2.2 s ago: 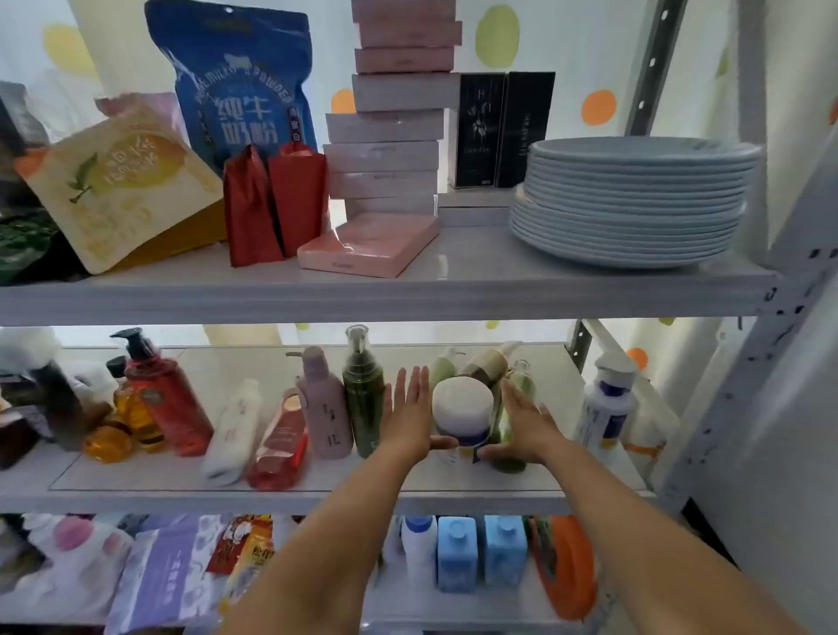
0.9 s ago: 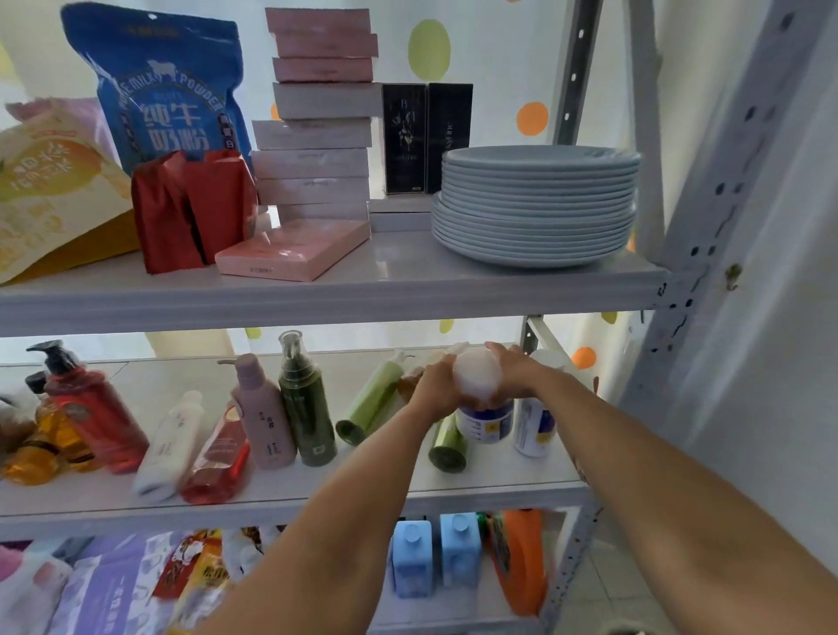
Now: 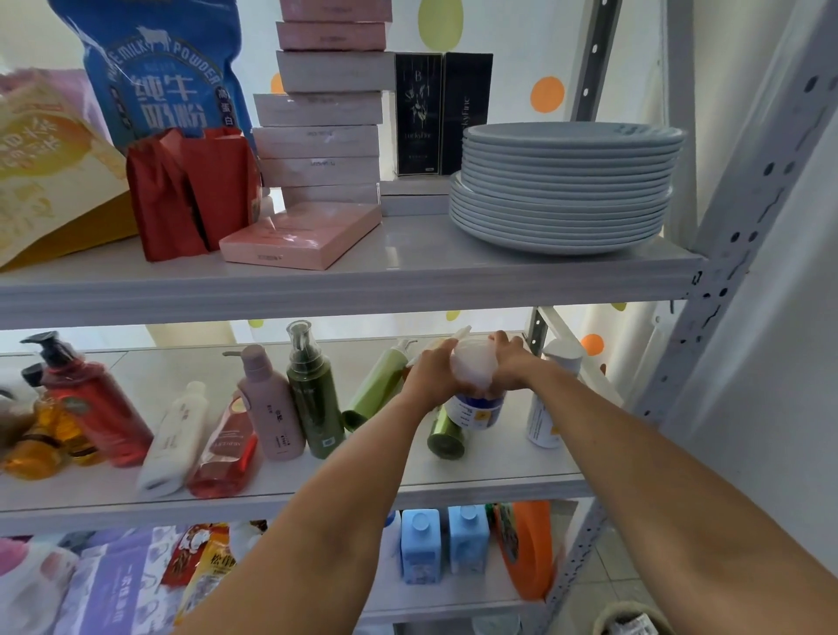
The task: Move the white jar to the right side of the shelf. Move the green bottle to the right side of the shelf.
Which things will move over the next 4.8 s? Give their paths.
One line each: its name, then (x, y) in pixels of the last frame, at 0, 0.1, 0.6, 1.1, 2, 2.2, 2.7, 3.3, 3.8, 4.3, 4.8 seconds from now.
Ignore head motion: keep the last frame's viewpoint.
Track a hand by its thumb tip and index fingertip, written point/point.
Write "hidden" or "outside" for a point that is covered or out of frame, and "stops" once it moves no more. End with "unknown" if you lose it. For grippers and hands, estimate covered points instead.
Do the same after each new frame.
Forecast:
white jar with blue label: (475, 385) (478, 379) (488, 383) (482, 387) (491, 417) (484, 422) (499, 411) stops
green pump bottle with clear cap: (446, 433) (446, 433) (446, 433) (448, 388) (430, 400) (424, 404) (420, 401) (439, 389) (440, 389) (445, 392) (441, 397)
left hand: (490, 393)/(465, 346) (490, 385)/(465, 341) (499, 389)/(474, 344) (477, 449)/(439, 398) (444, 450)/(417, 427) (442, 458)/(422, 438) (413, 446)/(410, 414) (431, 375)/(412, 355) (435, 377)/(404, 358) (442, 375)/(411, 364) (429, 395)/(398, 377)
right hand: (487, 394)/(492, 334) (488, 391)/(493, 332) (495, 395)/(510, 332) (466, 383)/(507, 340) (468, 417)/(503, 370) (469, 409)/(499, 352) (417, 416)/(450, 401) (418, 409)/(465, 389) (430, 397)/(470, 393) (430, 412)/(473, 396) (414, 419)/(472, 390)

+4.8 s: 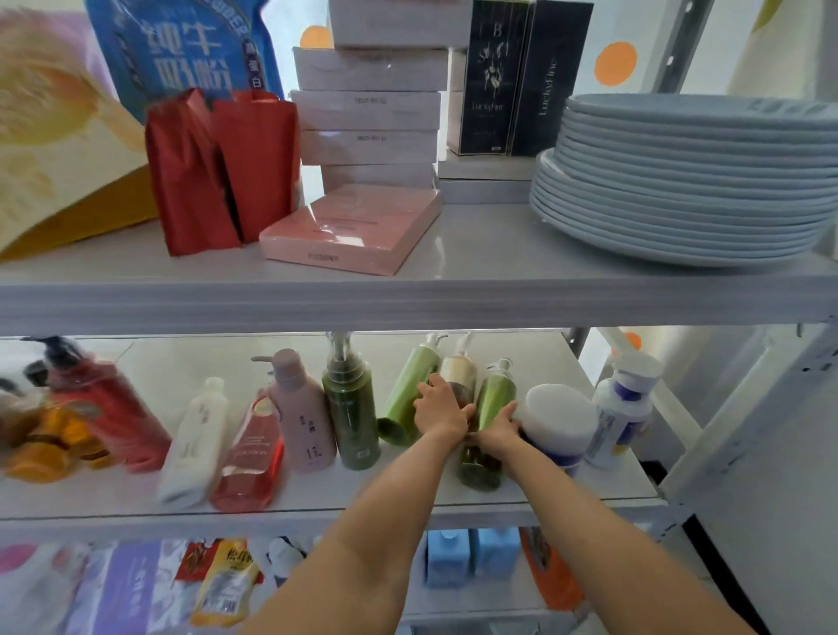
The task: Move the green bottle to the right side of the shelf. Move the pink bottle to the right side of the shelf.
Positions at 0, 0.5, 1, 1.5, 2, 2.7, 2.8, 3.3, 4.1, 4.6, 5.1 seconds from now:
green pump bottle with clear cap: (492, 411) (487, 421) (483, 432) (487, 427) (487, 475) (452, 414) (445, 410) (449, 408) (452, 408) (449, 409) (447, 425)
light green pump bottle: (409, 390) (409, 390) (409, 390) (409, 390) (409, 390) (409, 390) (409, 390) (413, 381) (415, 394) (399, 422) (399, 422)
amber pump bottle with cream label: (457, 378) (443, 413) (438, 424) (436, 422) (494, 409) (490, 416) (485, 422) (479, 436) (496, 440) stops
left hand: (473, 404)/(437, 382) (461, 448)/(417, 419) (460, 451)/(405, 448) (456, 437)/(431, 454) (512, 492)/(472, 431) (464, 466)/(429, 433) (458, 460)/(419, 421) (417, 447)/(429, 393) (420, 447)/(424, 419) (380, 512)/(393, 473) (269, 461)/(264, 437)
right hand: (456, 431)/(519, 400) (454, 454)/(504, 417) (457, 472)/(500, 431) (457, 410)/(478, 403) (471, 402)/(507, 397) (462, 418)/(503, 399) (457, 426)/(499, 405) (466, 428)/(494, 381) (458, 454)/(449, 407) (407, 468)/(409, 420) (344, 452)/(374, 422)

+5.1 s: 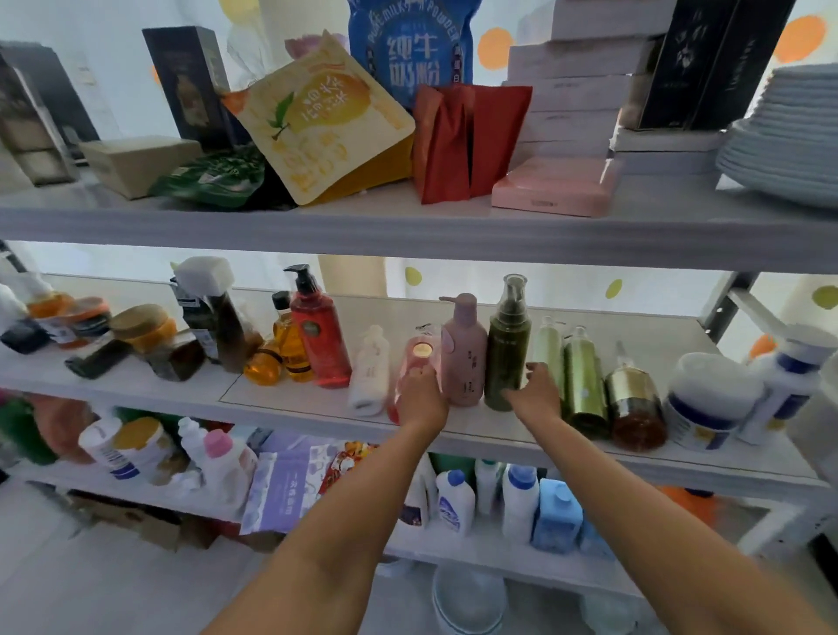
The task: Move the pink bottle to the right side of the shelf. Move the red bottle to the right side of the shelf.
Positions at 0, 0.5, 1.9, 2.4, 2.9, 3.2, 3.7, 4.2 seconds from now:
pink pump bottle: (463, 354) (464, 351) (404, 320) (409, 322) (409, 345) stops
clear pinkish-red bottle: (414, 367) (414, 367) (410, 389) (450, 387) (460, 377) stops
left hand: (438, 385)/(431, 368) (450, 375)/(444, 346) (409, 339)/(392, 314) (412, 344)/(400, 319) (412, 367)/(402, 342) (400, 366)/(395, 335) (337, 310)/(289, 283) (331, 314)/(296, 283)
right hand: (502, 385)/(525, 367) (494, 381)/(529, 376) (391, 389)/(422, 398) (445, 392)/(467, 403) (424, 373)/(450, 353) (394, 369)/(420, 359) (346, 374)/(356, 369) (303, 363)/(342, 329)

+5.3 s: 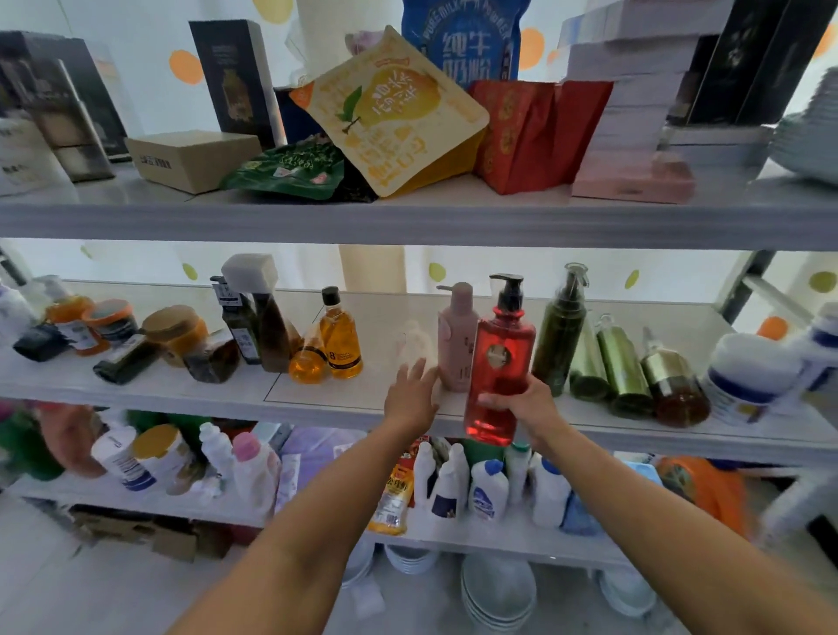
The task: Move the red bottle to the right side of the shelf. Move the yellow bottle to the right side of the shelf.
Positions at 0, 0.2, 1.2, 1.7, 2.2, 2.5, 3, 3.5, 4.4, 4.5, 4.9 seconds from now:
pink pump bottle: (458, 339) (458, 339) (453, 336) (411, 330) stops
red bottle with black pump: (499, 371) (495, 357) (486, 347) (452, 334) (453, 337) stops
white lotion bottle: (415, 356) (411, 348) (376, 355) stops
left hand: (433, 399)/(435, 365) (418, 392)/(438, 363) (455, 348)/(446, 325) (409, 339)/(403, 316) (410, 341)/(405, 316) (399, 359)/(384, 319) (334, 399)/(317, 346) (308, 385)/(301, 344) (274, 378)/(263, 339) (267, 377)/(254, 338) (239, 367)/(226, 327)
right hand: (474, 405)/(490, 378) (471, 385)/(490, 365) (461, 369)/(483, 351) (434, 364)/(448, 343) (442, 370)/(444, 347) (436, 373)/(482, 359) (345, 402)/(378, 358) (305, 361)/(353, 326) (279, 392)/(315, 358) (265, 390)/(300, 350) (248, 371)/(284, 334)

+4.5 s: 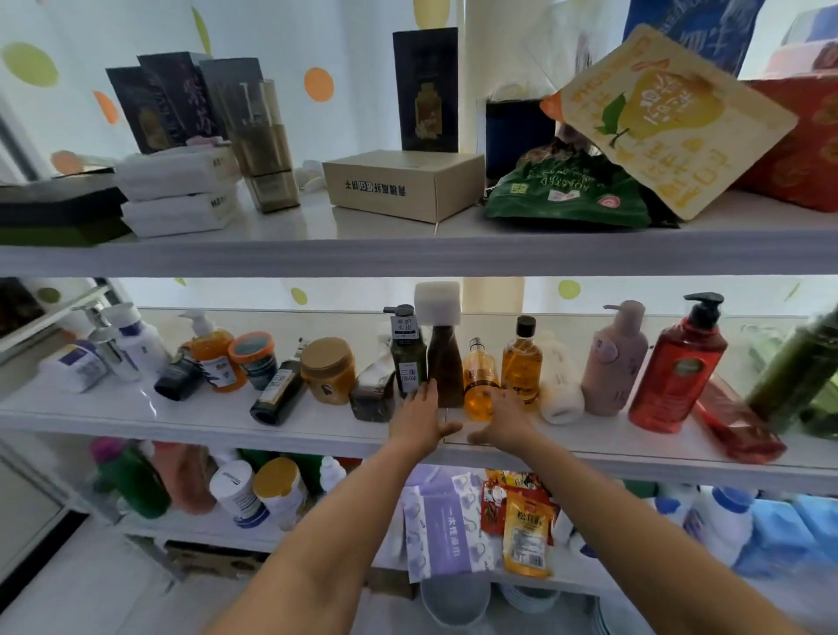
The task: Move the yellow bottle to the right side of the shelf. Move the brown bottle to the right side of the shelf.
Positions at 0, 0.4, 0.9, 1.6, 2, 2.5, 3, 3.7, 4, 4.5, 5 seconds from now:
brown spray bottle with white trigger: (375, 389) (375, 389) (373, 374) (355, 409) (361, 429) (373, 434) (376, 421) (360, 414) (366, 399) (366, 379) (365, 369)
dark green pump bottle with white label: (409, 355) (409, 355) (409, 355) (409, 355) (409, 355) (406, 354) (412, 354) (398, 325) (368, 323) (366, 340) (370, 355)
left hand: (460, 419)/(431, 374) (427, 408)/(399, 362) (377, 408)/(377, 376) (355, 413)/(355, 405) (360, 380)/(343, 378) (405, 367)/(384, 333) (405, 366)/(399, 336) (394, 325)/(390, 308) (361, 302)/(356, 305) (360, 336)/(361, 320) (367, 352)/(366, 334)
right hand: (464, 435)/(485, 387) (440, 413)/(465, 369) (383, 402)/(396, 400) (351, 404)/(359, 419) (362, 426)/(375, 436) (380, 431)/(391, 438) (388, 423)/(392, 433) (386, 417)/(394, 427) (382, 398)/(408, 412) (386, 379)/(425, 386) (371, 430)/(395, 381)

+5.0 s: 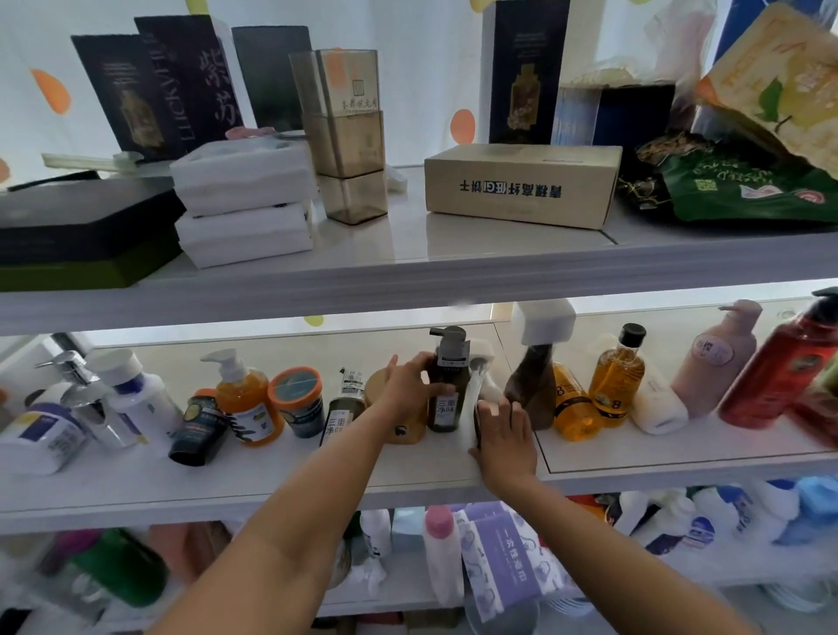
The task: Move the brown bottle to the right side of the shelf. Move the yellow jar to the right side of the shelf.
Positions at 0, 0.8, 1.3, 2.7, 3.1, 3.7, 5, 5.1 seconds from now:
dark green pump bottle with white label: (446, 382) (446, 387) (446, 387) (444, 388) (385, 386) (370, 384) (363, 390) (363, 390)
yellow jar with gold lid: (397, 408) (397, 408) (393, 419) (500, 392) (434, 384) (425, 402) (414, 408) (414, 408)
left hand: (449, 380)/(438, 358) (395, 424)/(368, 357) (409, 431)/(381, 378) (459, 376)/(446, 358) (399, 370)/(389, 356) (382, 372)/(370, 354) (241, 446)/(220, 396) (231, 446)/(208, 397)
right hand: (465, 470)/(482, 409) (435, 413)/(474, 384) (441, 411)/(472, 392) (483, 429)/(510, 386) (418, 419)/(446, 374) (411, 442)/(430, 394) (273, 481)/(289, 390) (268, 477)/(284, 388)

